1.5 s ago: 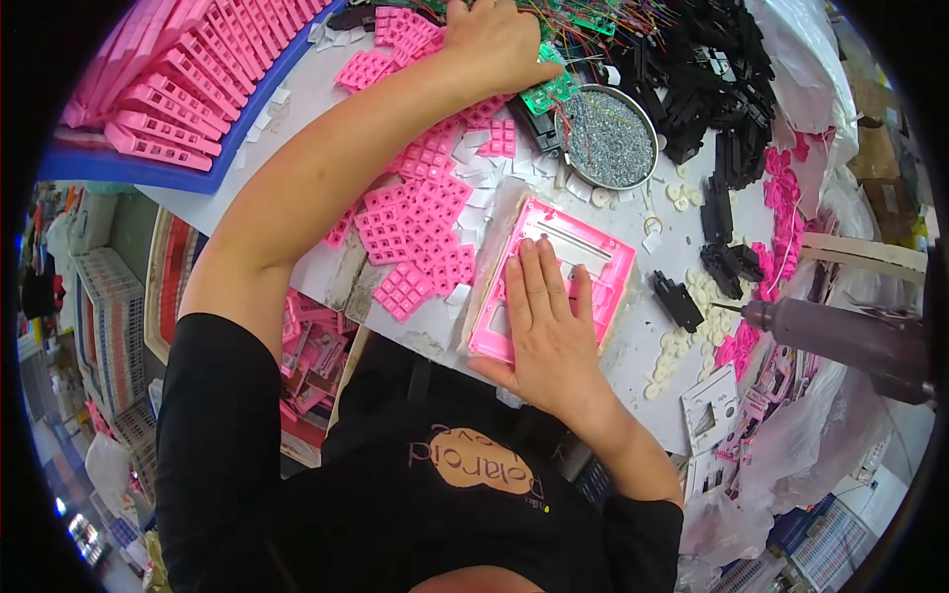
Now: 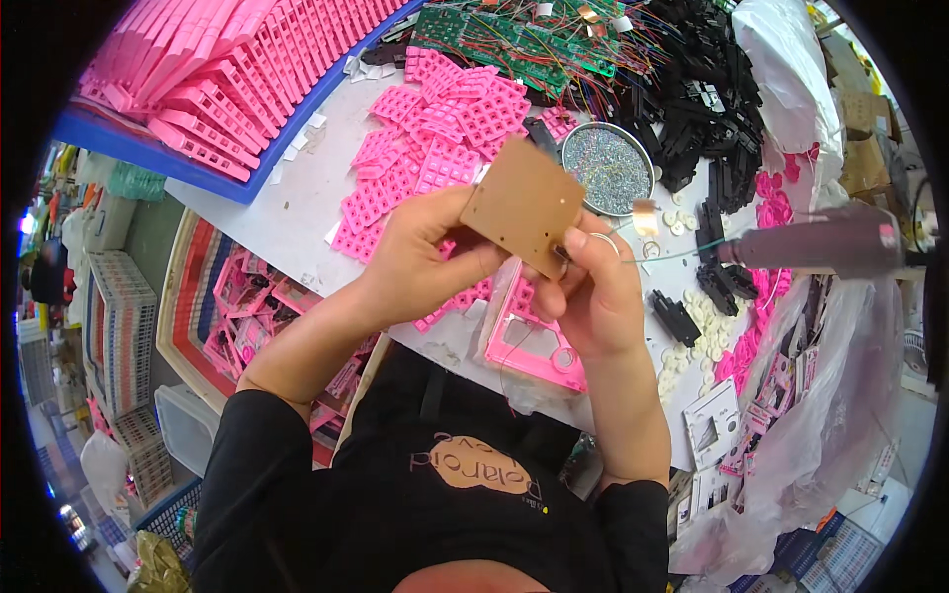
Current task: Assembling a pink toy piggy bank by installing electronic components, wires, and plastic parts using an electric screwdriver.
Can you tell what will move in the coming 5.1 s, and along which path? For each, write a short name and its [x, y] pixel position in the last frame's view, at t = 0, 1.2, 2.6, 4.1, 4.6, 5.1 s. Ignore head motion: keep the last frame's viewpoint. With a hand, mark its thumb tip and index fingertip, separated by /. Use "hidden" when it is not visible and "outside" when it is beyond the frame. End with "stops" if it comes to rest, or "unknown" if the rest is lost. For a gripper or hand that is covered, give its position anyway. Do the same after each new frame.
brown and green circuit board with wires: [523, 206] [566, 252] [499, 253] [548, 298] [546, 292] [529, 301]
left hand: [500, 249]/[517, 206] [476, 273]/[478, 263] [486, 260]/[512, 249] [470, 414]/[496, 344] [505, 365]/[527, 318] [549, 278]/[553, 259]
right hand: [578, 231]/[540, 217] [604, 246]/[568, 255] [619, 338]/[580, 358] [557, 294]/[555, 266] [576, 280]/[604, 222] [534, 354]/[540, 301]

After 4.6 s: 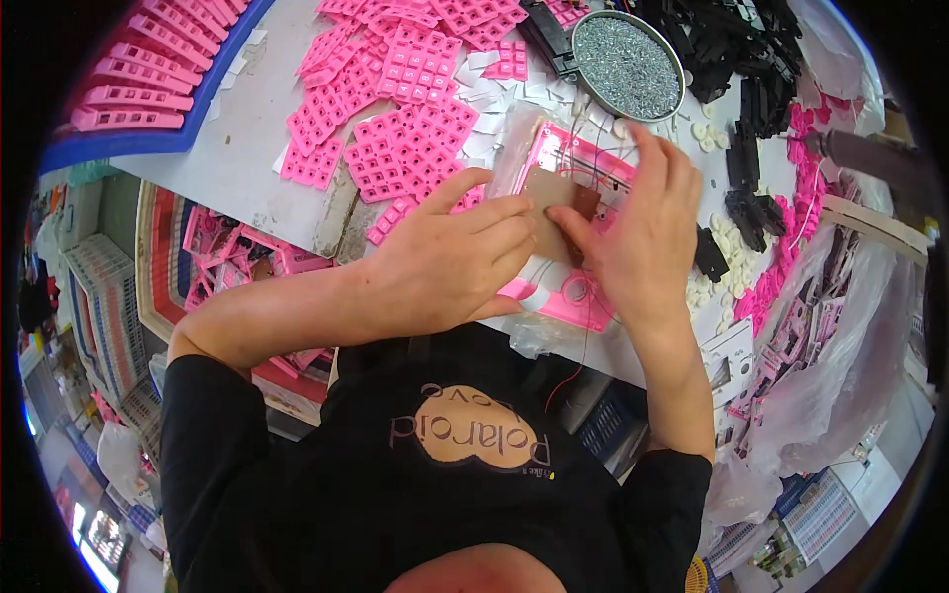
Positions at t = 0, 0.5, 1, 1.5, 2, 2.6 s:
brown and green circuit board with wires: [556, 215] [532, 224] [570, 217] stops
grey electric screwdriver: [882, 160] [882, 160] [882, 160] [848, 221] [832, 400] [825, 392]
left hand: [503, 301]/[529, 243] [557, 194]/[561, 169] [629, 60]/[605, 49] [620, 130]/[620, 110] [557, 270]/[563, 263] [550, 276]/[534, 269]
right hand: [590, 196]/[631, 127] [537, 284]/[543, 220] [780, 363]/[819, 311] [806, 187]/[820, 140] [771, 414]/[831, 345] [769, 403]/[818, 343]

